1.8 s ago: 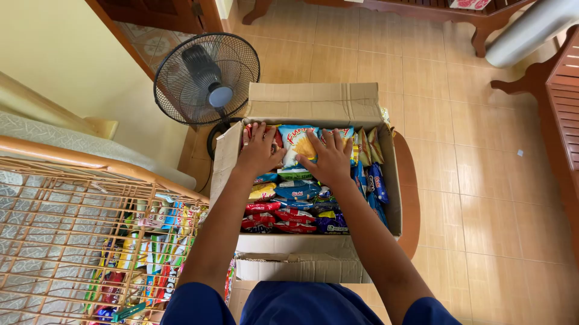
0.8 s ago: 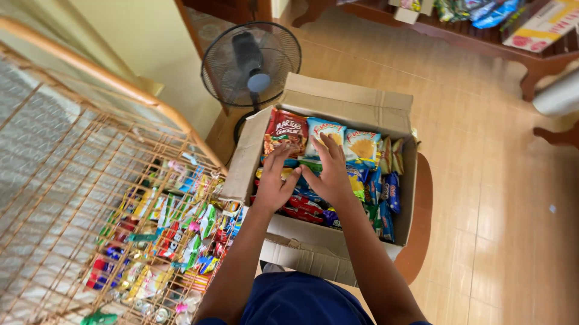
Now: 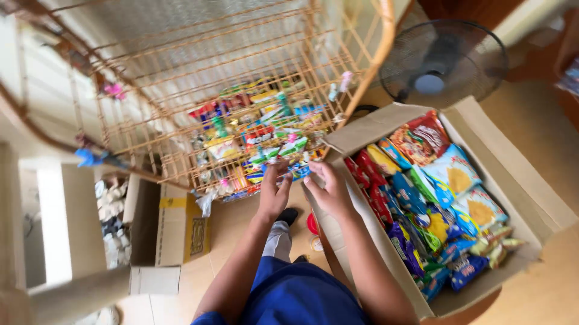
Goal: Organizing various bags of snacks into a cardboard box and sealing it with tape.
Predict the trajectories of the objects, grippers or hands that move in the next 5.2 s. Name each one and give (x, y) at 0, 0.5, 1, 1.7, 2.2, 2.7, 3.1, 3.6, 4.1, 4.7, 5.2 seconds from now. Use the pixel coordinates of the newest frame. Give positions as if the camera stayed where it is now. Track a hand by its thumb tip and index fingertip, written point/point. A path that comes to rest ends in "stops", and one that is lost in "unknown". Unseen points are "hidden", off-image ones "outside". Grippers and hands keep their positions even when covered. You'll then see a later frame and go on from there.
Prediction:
yellow Funky snack bag: (223, 149) (223, 149) (223, 149) (216, 162) (222, 177) (240, 186) (261, 193) (264, 195) (308, 195) (262, 199) (229, 200)
left hand: (290, 175)/(287, 163) (221, 188)/(216, 182) (206, 168)/(206, 163) (205, 163)/(198, 156) (194, 165)/(203, 164) (214, 180)/(224, 174) (237, 193)/(247, 190) (236, 200)/(247, 197) (284, 201)/(295, 197) (231, 207)/(241, 201) (201, 203)/(209, 206)
right hand: (306, 179)/(310, 163) (241, 194)/(246, 171) (218, 171)/(229, 155) (208, 161)/(215, 158) (209, 164)/(212, 164) (231, 183)/(233, 176) (253, 203)/(256, 191) (263, 215)/(260, 197) (315, 223)/(309, 202) (259, 217)/(258, 204) (220, 203)/(223, 198)

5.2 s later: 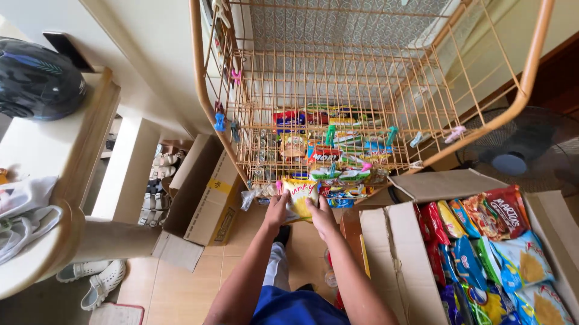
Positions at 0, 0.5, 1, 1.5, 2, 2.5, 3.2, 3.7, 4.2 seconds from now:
yellow Funky snack bag: (300, 198) (287, 169) (284, 158) (285, 163) (297, 181) (366, 198) outside outside outside
left hand: (286, 192)/(289, 197) (276, 160)/(280, 164) (274, 151)/(276, 154) (274, 156)/(278, 158) (285, 176)/(289, 179) (356, 194)/(362, 197) (564, 316)/(572, 308) outside outside
right hand: (307, 198)/(307, 194) (292, 167)/(298, 159) (288, 152)/(298, 146) (290, 163)/(295, 158) (304, 186)/(307, 178) (378, 219)/(389, 209) outside outside outside

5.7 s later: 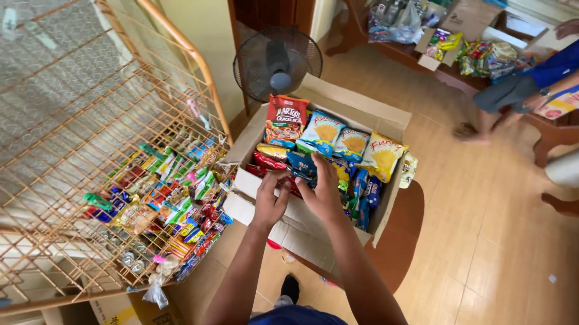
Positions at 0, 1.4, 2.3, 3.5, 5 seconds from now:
left hand: (287, 183)/(289, 173) outside outside (134, 272)/(124, 263) (124, 235)/(102, 237)
right hand: (299, 179)/(314, 154) outside/(159, 318) outside/(98, 308) (138, 271)/(127, 259) (131, 235)/(138, 208)

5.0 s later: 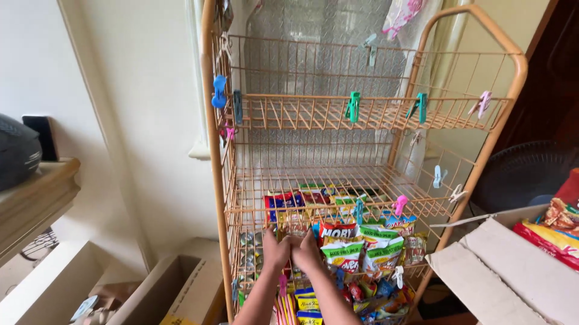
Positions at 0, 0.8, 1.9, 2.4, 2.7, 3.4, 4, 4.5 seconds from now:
gold Crispy Patata snack bag: (291, 234) (292, 232) (296, 247) (299, 251) (301, 251) (301, 256) (314, 266) (335, 242)
left hand: (288, 233)/(272, 221) (286, 231)/(282, 228) (280, 235)/(286, 234) (284, 238)/(293, 242) (284, 238)/(294, 244) (284, 243)/(292, 247) (293, 252)/(305, 250) (310, 230)/(322, 238)
right hand: (291, 239)/(315, 225) (292, 238)/(307, 230) (309, 236)/(309, 227) (313, 237)/(311, 233) (316, 237)/(312, 232) (317, 242)/(313, 237) (336, 251)/(327, 243) (361, 229)/(353, 226)

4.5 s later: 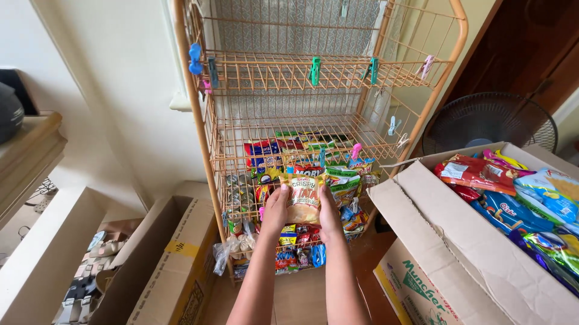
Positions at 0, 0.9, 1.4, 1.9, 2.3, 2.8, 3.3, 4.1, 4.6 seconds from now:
gold Crispy Patata snack bag: (303, 199) outside hidden hidden hidden hidden outside outside outside
red Marty's Cracklin' snack bag: (476, 173) (476, 173) (476, 173) (476, 173) (476, 173) (476, 173) (476, 173) (476, 173) (514, 217)
left hand: (283, 189)/(294, 194) (396, 44)/(408, 65) outside outside outside outside outside outside outside
right hand: (325, 187)/(320, 183) (484, 58)/(451, 68) outside outside outside outside outside outside outside

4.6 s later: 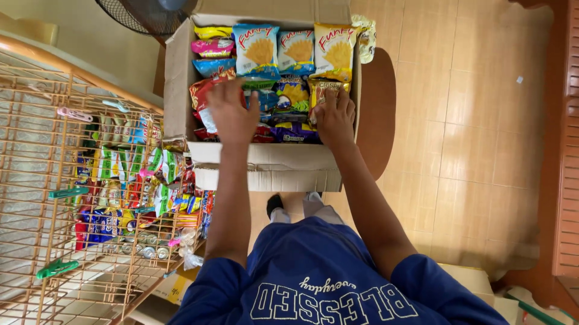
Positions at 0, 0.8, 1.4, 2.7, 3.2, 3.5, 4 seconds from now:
gold Crispy Patata snack bag: (327, 99) (315, 102) (323, 111) stops
red Marty's Cracklin' snack bag: (214, 101) (216, 98) (232, 99) (287, 111) (298, 115) stops
left hand: (255, 95)/(244, 80) (230, 101)/(182, 94) (230, 107)/(214, 93) (268, 107)/(259, 104) (293, 112)/(288, 89) (299, 108)/(292, 84) (293, 109)/(293, 90)
right hand: (317, 107)/(329, 88) (310, 110)/(325, 90) (237, 106)/(243, 80) (301, 90)/(320, 68) (297, 103)/(308, 81) (304, 100)/(313, 80) (304, 100)/(313, 79)

